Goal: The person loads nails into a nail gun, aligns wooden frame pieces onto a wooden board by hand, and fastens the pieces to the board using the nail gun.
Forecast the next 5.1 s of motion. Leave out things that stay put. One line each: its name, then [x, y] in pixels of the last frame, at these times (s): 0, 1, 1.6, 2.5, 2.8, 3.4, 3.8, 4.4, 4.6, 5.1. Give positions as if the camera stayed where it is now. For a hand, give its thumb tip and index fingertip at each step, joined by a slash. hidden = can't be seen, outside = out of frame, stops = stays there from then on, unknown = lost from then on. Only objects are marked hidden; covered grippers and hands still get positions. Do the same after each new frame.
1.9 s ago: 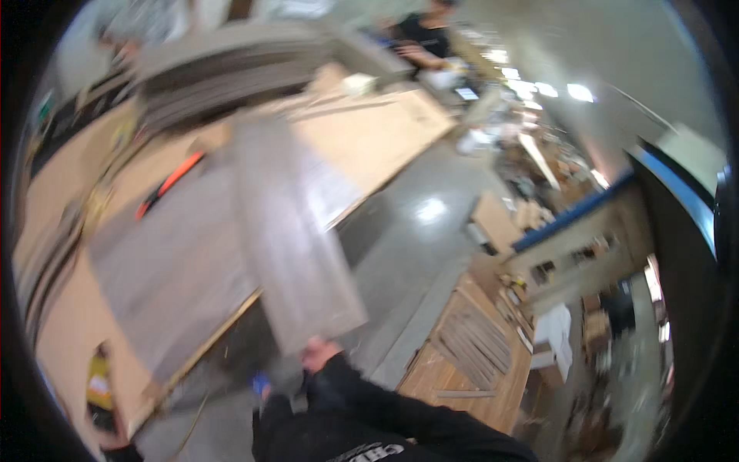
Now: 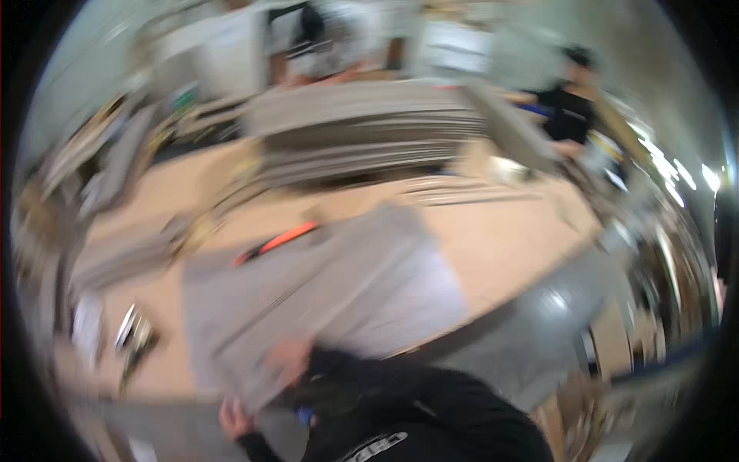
grey wooden framed panel: [329, 298] [270, 354] [217, 379] [213, 378] [217, 375] [210, 369] [235, 361] [314, 358] [339, 357] [342, 370]
yellow pneumatic nail gun: [136, 337] [136, 337] [153, 379] [218, 434] [222, 432] [216, 427] [144, 354] [141, 335] stops
left hand: [235, 401]/[226, 394] [226, 426]/[212, 410] [152, 390]/[140, 377] [215, 446]/[210, 437] [215, 444]/[210, 435] [205, 444]/[200, 433] [138, 380]/[121, 362] [238, 427]/[233, 419] [290, 449]/[288, 442] [319, 452]/[309, 438]
right hand: [281, 380]/[270, 367] [238, 418]/[220, 402] [229, 424]/[210, 408] [229, 422]/[211, 406] [234, 421]/[214, 405] [225, 417]/[206, 403] [229, 418]/[215, 399] [329, 393]/[357, 376] [366, 385]/[383, 366] [331, 457]/[329, 437]

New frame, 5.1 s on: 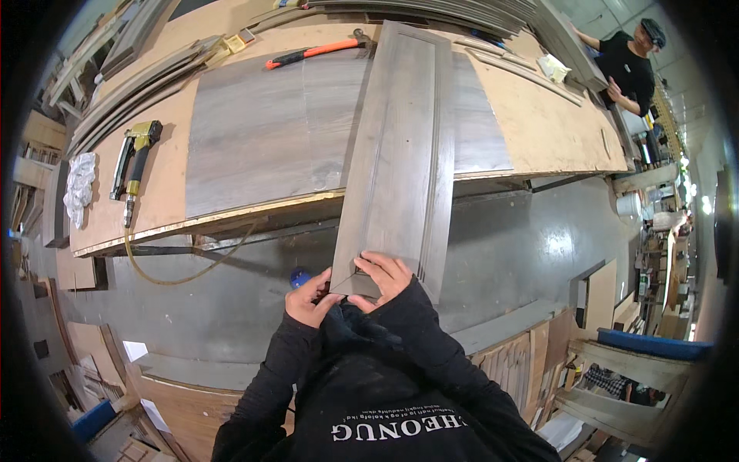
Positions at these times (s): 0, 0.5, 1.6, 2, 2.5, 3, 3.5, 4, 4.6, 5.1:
grey wooden framed panel: [401, 156] [392, 148] [341, 139] [335, 122] [331, 111] [360, 121] stops
yellow pneumatic nail gun: [136, 156] [136, 156] [133, 173] [144, 179] [161, 201] [261, 249] [263, 240] stops
left hand: [336, 295]/[328, 267] [335, 296]/[328, 272] [116, 202]/[119, 203] [128, 210]/[133, 208] [143, 219]/[146, 194] [246, 253]/[257, 234] [254, 241]/[264, 227] stops
right hand: [356, 299]/[362, 260] [354, 296]/[353, 266] [312, 367]/[309, 344] [314, 367]/[313, 343] [302, 251]/[300, 222] [326, 244]/[327, 214] stops

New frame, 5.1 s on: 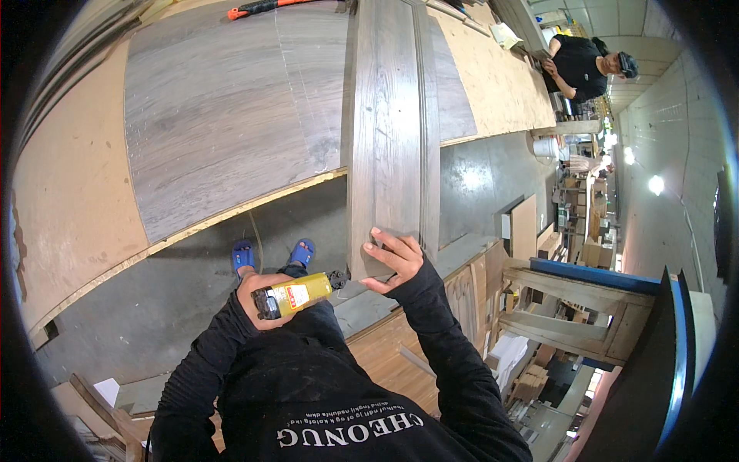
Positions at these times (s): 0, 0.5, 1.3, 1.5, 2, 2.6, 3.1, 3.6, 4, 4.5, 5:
grey wooden framed panel: [393, 127] [395, 124] [444, 162] [452, 170] [492, 137] [428, 121] [444, 29] [435, 11] [416, 2] [373, 34] [383, 86]
yellow pneumatic nail gun: [296, 296] [277, 308] hidden hidden hidden hidden hidden hidden hidden hidden hidden
left hand: [294, 314]/[296, 289] [277, 328]/[273, 297] [114, 140]/[92, 86] [344, 60]/[325, 18] [358, 78]/[323, 71] [221, 351]/[211, 341] unknown
right hand: [368, 277]/[370, 246] [368, 286]/[379, 260] [454, 307]/[458, 302] [493, 291]/[494, 292] [544, 186]/[542, 183] [518, 101]/[518, 97] [550, 44]/[538, 43] [553, 28]/[545, 27] [534, 19]/[528, 21] [500, 50]/[498, 44] [507, 62]/[501, 67]

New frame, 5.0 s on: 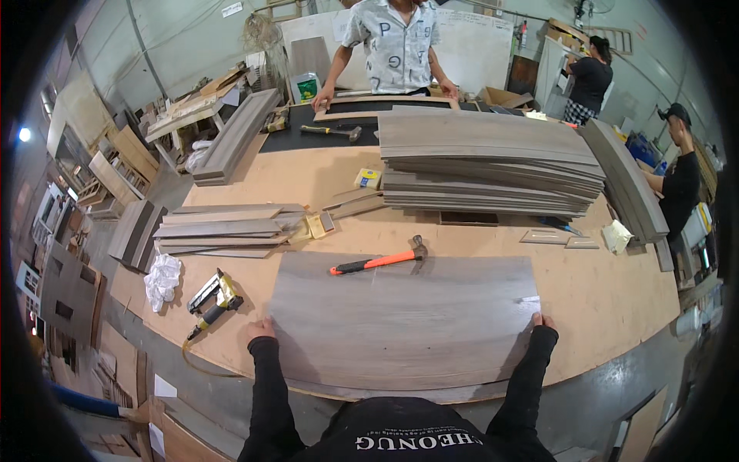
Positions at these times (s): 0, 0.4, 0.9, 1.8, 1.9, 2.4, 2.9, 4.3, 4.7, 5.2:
grey wooden framed panel: [404, 341] [411, 334] [385, 341] [388, 338] [407, 337] [477, 323] [497, 318] [521, 317] [517, 316] [516, 320]
left hand: [266, 317]/[263, 324] [284, 306]/[278, 306] [340, 376]/[330, 346] [338, 375]/[330, 352] [340, 376]/[332, 353] [456, 294]/[456, 284] [497, 279]/[486, 278] [521, 273]/[510, 277] [520, 273]/[509, 276] [522, 283]/[510, 285]
right hand: [537, 313]/[538, 316] [533, 320]/[540, 319] [369, 310]/[374, 297] [361, 305]/[366, 297] [364, 317]/[367, 295] [501, 368]/[505, 351] [526, 356]/[528, 345] [558, 348]/[571, 338] [557, 348]/[569, 339] [555, 355]/[563, 345]

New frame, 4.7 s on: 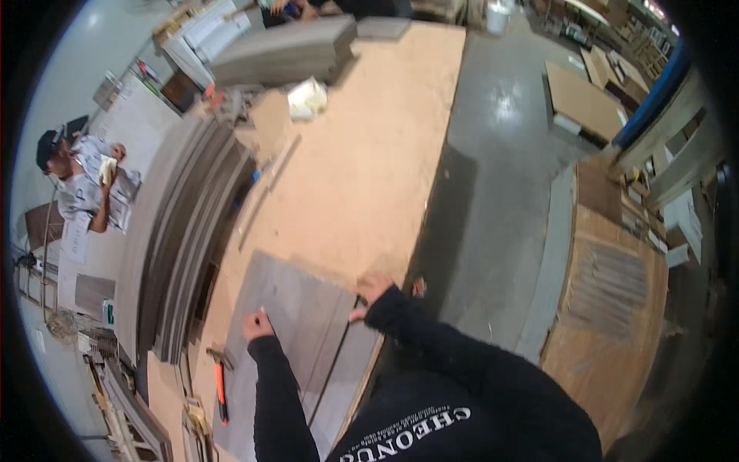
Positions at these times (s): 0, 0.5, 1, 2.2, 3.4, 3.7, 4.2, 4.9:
grey wooden framed panel: [289, 352] [292, 357] [289, 416] [295, 417] [302, 376] [298, 354] [281, 389] [279, 392]
left hand: [261, 309]/[260, 322] [263, 323]/[264, 333] [294, 390]/[272, 384] outside [250, 448]/[249, 451] [206, 403]/[205, 407] outside outside
right hand: [351, 319]/[356, 290] [356, 329]/[355, 306] [361, 342]/[355, 321] [336, 329]/[336, 324] [352, 323]/[357, 315] [348, 318]/[354, 311] [360, 325]/[363, 319] [356, 329]/[360, 322]

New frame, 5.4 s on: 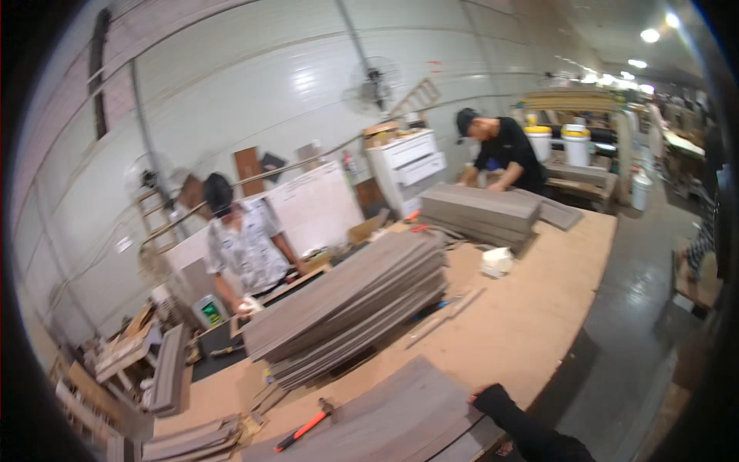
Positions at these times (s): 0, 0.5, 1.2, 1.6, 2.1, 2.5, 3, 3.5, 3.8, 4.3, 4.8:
grey wooden framed panel: [381, 430] [428, 402] [422, 395] [424, 394] [427, 388] [422, 387] [419, 385] [425, 381] [422, 387] [438, 376] [438, 376]
left hand: outside [242, 401]/[234, 400] [249, 406]/[241, 403] [251, 409]/[243, 405] [255, 414]/[246, 410] [259, 420]/[250, 415] [269, 422]/[259, 417] [280, 427]/[269, 420] [285, 430]/[273, 422] [294, 439]/[281, 432] [374, 412]/[365, 411]
right hand: [470, 401]/[475, 400] [453, 383]/[457, 382] [448, 381]/[455, 381] [449, 383]/[455, 381] [451, 380]/[457, 378] [447, 382]/[454, 380] [447, 379]/[454, 378] [446, 381]/[452, 379] [448, 382]/[454, 379] [444, 404]/[446, 384] [446, 431]/[439, 417]

